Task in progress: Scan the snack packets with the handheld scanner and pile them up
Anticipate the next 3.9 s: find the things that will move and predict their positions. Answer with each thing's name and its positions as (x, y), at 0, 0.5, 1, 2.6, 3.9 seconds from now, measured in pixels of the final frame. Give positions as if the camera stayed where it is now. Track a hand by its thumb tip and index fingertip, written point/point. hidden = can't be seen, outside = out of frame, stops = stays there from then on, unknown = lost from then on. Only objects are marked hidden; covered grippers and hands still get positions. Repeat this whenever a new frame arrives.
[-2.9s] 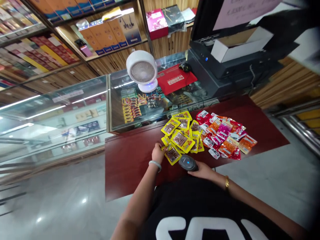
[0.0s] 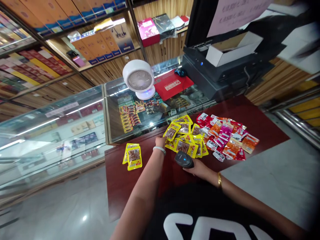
gray handheld barcode scanner: (184, 160) (183, 159) (175, 164) (182, 159) (179, 165)
yellow snack packet: (171, 131) (168, 135) (160, 149) (135, 149) (135, 149)
yellow snack packet: (186, 147) (186, 147) (186, 147) (145, 155) (139, 159)
yellow snack packet: hidden hidden hidden (182, 142) (167, 151)
left hand: (169, 135)/(167, 135) (162, 137)/(162, 138) (152, 156)/(152, 156) (140, 158)/(135, 156) (163, 146)/(164, 151)
right hand: (183, 169)/(181, 161) (182, 168)/(179, 159) (175, 174)/(172, 164) (181, 167)/(179, 159) (179, 176)/(175, 166)

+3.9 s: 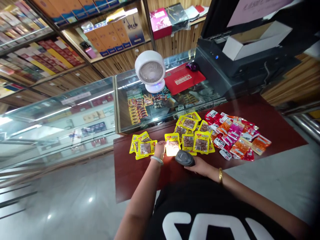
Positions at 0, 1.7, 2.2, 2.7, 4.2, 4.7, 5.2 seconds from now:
gray handheld barcode scanner: (185, 158) (187, 150) (195, 150) (195, 148) (190, 154) (191, 152) (200, 144)
yellow snack packet: (173, 144) (152, 134) (152, 134) (152, 134) hidden hidden hidden
yellow snack packet: (188, 141) (146, 147) (147, 148) (147, 148) (147, 148) hidden hidden
yellow snack packet: (187, 123) (187, 123) (188, 122) hidden (152, 132) stops
yellow snack packet: hidden (186, 144) (186, 144) (186, 144) (178, 148) (161, 152) (165, 149)
left hand: (170, 139)/(169, 144) (147, 146)/(139, 144) (184, 123)/(184, 125) unknown
right hand: (184, 168)/(180, 159) (186, 159)/(184, 152) (192, 158)/(191, 152) (192, 154)/(191, 148) (189, 162)/(186, 156) (190, 159)/(188, 155) (198, 150)/(197, 147)

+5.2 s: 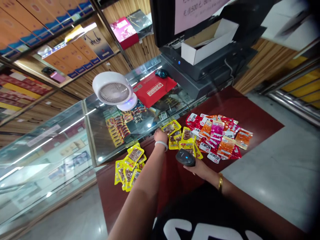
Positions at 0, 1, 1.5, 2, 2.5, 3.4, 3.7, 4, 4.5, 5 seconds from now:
gray handheld barcode scanner: (186, 158) (178, 164) (179, 175) (191, 171) (188, 168) (195, 174) (204, 173) (202, 172) (193, 172) (199, 170)
yellow snack packet: (171, 128) (148, 160) (134, 180) (136, 178) stops
yellow snack packet: (175, 140) (175, 140) (175, 140) (171, 142) (166, 163) (154, 191) stops
yellow snack packet: (187, 147) (187, 147) (187, 147) (187, 147) (187, 147) (187, 147) (188, 152) (188, 154) (159, 166) (156, 165)
right hand: (183, 167)/(183, 161) (178, 173)/(176, 166) (179, 187)/(178, 177) (189, 182)/(187, 173) (186, 179)/(184, 170) (194, 186)/(192, 176) (201, 184)/(199, 175) (201, 182)/(198, 173) (194, 183)/(190, 173) (198, 181)/(196, 173)

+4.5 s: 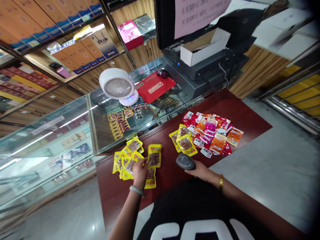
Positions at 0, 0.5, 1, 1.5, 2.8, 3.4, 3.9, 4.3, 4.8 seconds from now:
gray handheld barcode scanner: (186, 162) (191, 162) (190, 157) (185, 159) (182, 154) (185, 157) (185, 154) (176, 160) (183, 168)
yellow snack packet: (186, 144) (186, 144) (178, 152) (145, 159) (142, 157) hidden hidden hidden hidden
yellow snack packet: (183, 131) (183, 131) (183, 131) (183, 131) (159, 151) (143, 153) (143, 153) hidden hidden
yellow snack packet: (174, 138) (174, 138) (174, 138) (174, 138) (174, 138) (177, 138) (174, 148) (151, 158) (138, 160)
left hand: (148, 161)/(148, 157) (181, 143)/(177, 139) (173, 152)/(172, 149) (142, 153)/(139, 148) (154, 157)/(153, 157) (172, 138)/(168, 134) (168, 144)/(167, 143) (143, 154)/(143, 154) (138, 161)/(134, 156)
right hand: (185, 172)/(182, 164) (189, 170)/(188, 165) (188, 165)/(186, 159) (183, 167)/(182, 159) (180, 161)/(180, 158) (184, 165)/(183, 160) (182, 161)/(183, 158) (175, 169)/(174, 162) (180, 179)/(181, 171)

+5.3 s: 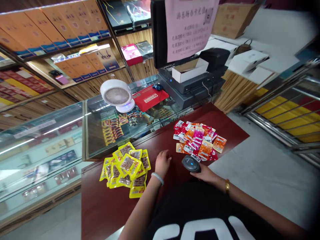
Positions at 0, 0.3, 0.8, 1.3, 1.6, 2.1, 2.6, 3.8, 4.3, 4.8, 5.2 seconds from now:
gray handheld barcode scanner: (191, 164) (201, 158) (192, 158) (188, 159) (194, 159) (196, 156) (190, 156) (199, 154) (193, 154) (189, 152) (191, 154)
small orange snack packet: (181, 148) (178, 149) (172, 151) (162, 147) (159, 142) stops
small red snack packet: hidden hidden (189, 147) (189, 147) (189, 147) (182, 149) hidden (164, 147) stops
small orange snack packet: hidden hidden hidden hidden hidden (192, 133) (192, 133) (190, 135) (180, 147) (165, 148) (155, 148)
left hand: (169, 157)/(169, 150) (185, 149)/(182, 142) (169, 153)/(170, 155) (160, 152)/(159, 150) (181, 147)/(180, 145) (177, 152)/(175, 152) unknown
right hand: (190, 173)/(188, 164) (202, 167)/(197, 157) (196, 166)/(190, 159) (191, 167)/(187, 161) (195, 167)/(192, 159) (197, 164)/(193, 155) (192, 165)/(188, 159) (198, 162)/(195, 155) (193, 161)/(190, 155) (190, 161)/(186, 154) (191, 162)/(188, 155)

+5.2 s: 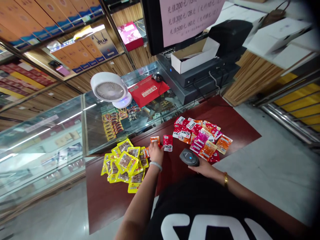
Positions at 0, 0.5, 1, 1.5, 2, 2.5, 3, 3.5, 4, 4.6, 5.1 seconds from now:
gray handheld barcode scanner: (189, 157) (190, 156) (190, 159) (205, 163) (205, 160) (192, 157) (202, 164) (210, 160) (199, 155) (204, 166) (216, 169)
small red snack packet: (168, 143) (172, 145) (161, 150) (159, 153) (159, 153) (159, 153) (159, 153) (159, 153) (159, 153) hidden hidden
small magenta snack packet: (197, 145) (197, 145) (197, 145) (197, 145) (184, 144) (175, 152) (152, 148) (152, 148) (152, 148) hidden hidden
small magenta snack packet: hidden (204, 137) (204, 137) (204, 137) (204, 137) (204, 137) (204, 137) (199, 142) (183, 150) (154, 143) (154, 143)
left hand: (163, 147)/(157, 143) (171, 150)/(166, 146) (162, 154)/(155, 151) (193, 150)/(189, 146) (182, 147)/(180, 146) (172, 156)/(170, 156) (187, 154)/(184, 148) (193, 147)/(191, 150) (180, 158)/(178, 161) (185, 159)/(182, 157) (203, 156)/(199, 150)
right hand: (188, 167)/(186, 157) (189, 165)/(187, 155) (189, 169)/(186, 159) (202, 172)/(199, 164) (202, 168)/(200, 162) (190, 165)/(188, 157) (201, 173)/(198, 164) (206, 167)/(204, 163) (196, 163)/(194, 159) (202, 175)/(199, 167) (212, 176)/(210, 169)

